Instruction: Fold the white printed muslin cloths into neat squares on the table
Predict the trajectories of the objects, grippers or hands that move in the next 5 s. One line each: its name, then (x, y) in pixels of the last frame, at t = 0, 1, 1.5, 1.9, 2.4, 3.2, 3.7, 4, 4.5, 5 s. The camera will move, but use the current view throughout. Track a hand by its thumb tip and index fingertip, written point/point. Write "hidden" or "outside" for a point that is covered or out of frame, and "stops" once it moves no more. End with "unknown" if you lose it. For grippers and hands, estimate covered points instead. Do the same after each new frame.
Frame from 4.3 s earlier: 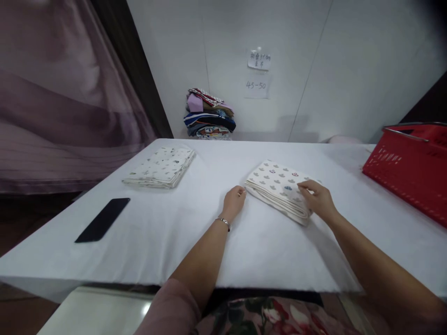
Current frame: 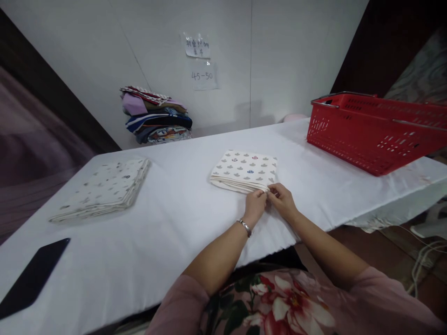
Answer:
left hand: (266, 195)/(267, 200) (265, 196)/(266, 201) (253, 187)/(256, 188) (254, 189)/(257, 191) (255, 190)/(258, 191) (254, 187)/(257, 184) (253, 188)/(257, 185) (253, 188)/(256, 187) (253, 189)/(257, 186) (249, 187)/(254, 186)

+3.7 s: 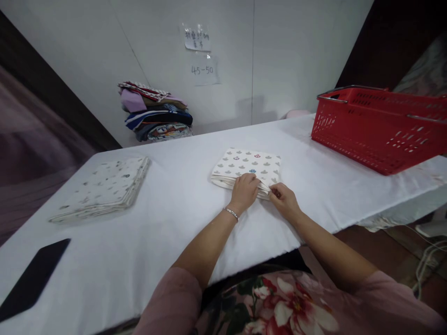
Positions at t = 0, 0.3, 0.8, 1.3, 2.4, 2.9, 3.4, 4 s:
left hand: (256, 187)/(260, 184) (256, 188)/(259, 187) (256, 189)/(260, 186) (252, 187)/(257, 186) (258, 185)/(261, 187) (258, 190)/(260, 191) (258, 192)/(260, 192) (223, 179)/(228, 175)
right hand: (271, 193)/(269, 191) (271, 193)/(268, 191) (268, 193)/(267, 190) (268, 193)/(268, 190) (270, 192)/(269, 192) (271, 193)/(270, 195) (264, 197)/(257, 185) (266, 199)/(257, 189)

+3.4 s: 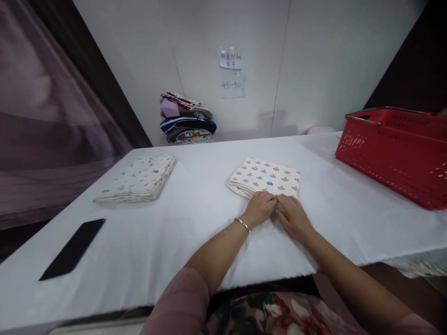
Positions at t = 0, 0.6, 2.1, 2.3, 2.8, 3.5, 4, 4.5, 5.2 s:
left hand: (275, 205)/(277, 204) (241, 186)/(247, 183) (244, 182)/(245, 186) (259, 177)/(258, 177) (263, 186)/(259, 178) (261, 178)/(254, 172) (256, 179)/(249, 171) stops
right hand: (281, 210)/(275, 197) (283, 213)/(275, 201) (283, 212)/(274, 203) (282, 211)/(273, 203) (273, 183)/(268, 174) (268, 178)/(271, 170) (260, 170)/(262, 160) (254, 169)/(255, 162) (288, 176)/(293, 169)

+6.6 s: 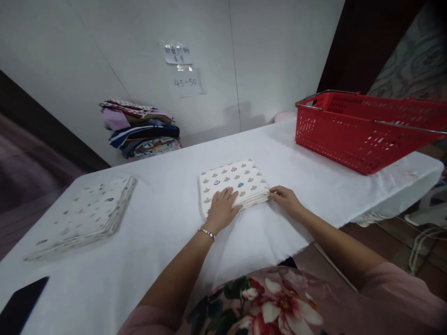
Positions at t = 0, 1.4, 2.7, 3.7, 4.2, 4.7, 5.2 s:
left hand: (240, 205)/(239, 193) (265, 195)/(267, 192) (263, 194)/(266, 194) (265, 192)/(263, 194) (269, 193)/(266, 194) (265, 192)/(267, 194) (256, 191)/(261, 189)

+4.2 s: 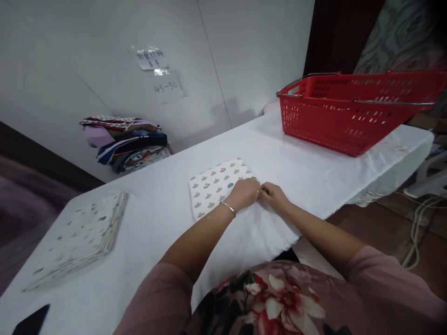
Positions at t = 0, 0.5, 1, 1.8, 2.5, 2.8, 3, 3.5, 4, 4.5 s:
left hand: (258, 191)/(256, 191) (254, 190)/(256, 191) (245, 190)/(250, 187) (251, 191)/(253, 190) (255, 193)/(254, 192) (251, 195)/(251, 196) (229, 194)/(230, 196) (216, 203)/(213, 195) (216, 204)/(213, 196) (217, 188)/(211, 181)
right hand: (261, 191)/(261, 194) (258, 194)/(259, 192) (258, 193)/(258, 191) (257, 194)/(256, 189) (260, 194)/(256, 189) (259, 193)/(256, 189) (259, 193)/(257, 189) (255, 194)/(249, 186) (228, 189)/(229, 178) (229, 190)/(229, 180)

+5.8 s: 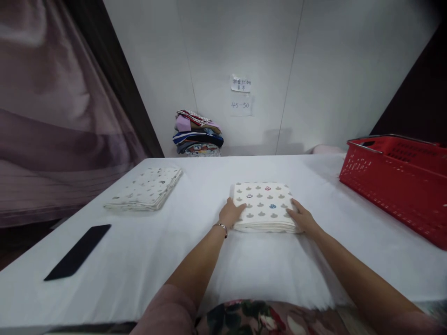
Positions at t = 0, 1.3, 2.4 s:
white muslin cloth with grey mouse-head print: (265, 204) (254, 218) (260, 225)
left hand: (245, 205)/(233, 200) (227, 202)/(222, 192) (235, 219)/(234, 221)
right hand: (288, 208)/(291, 198) (269, 212)/(271, 212) (274, 217)/(274, 215)

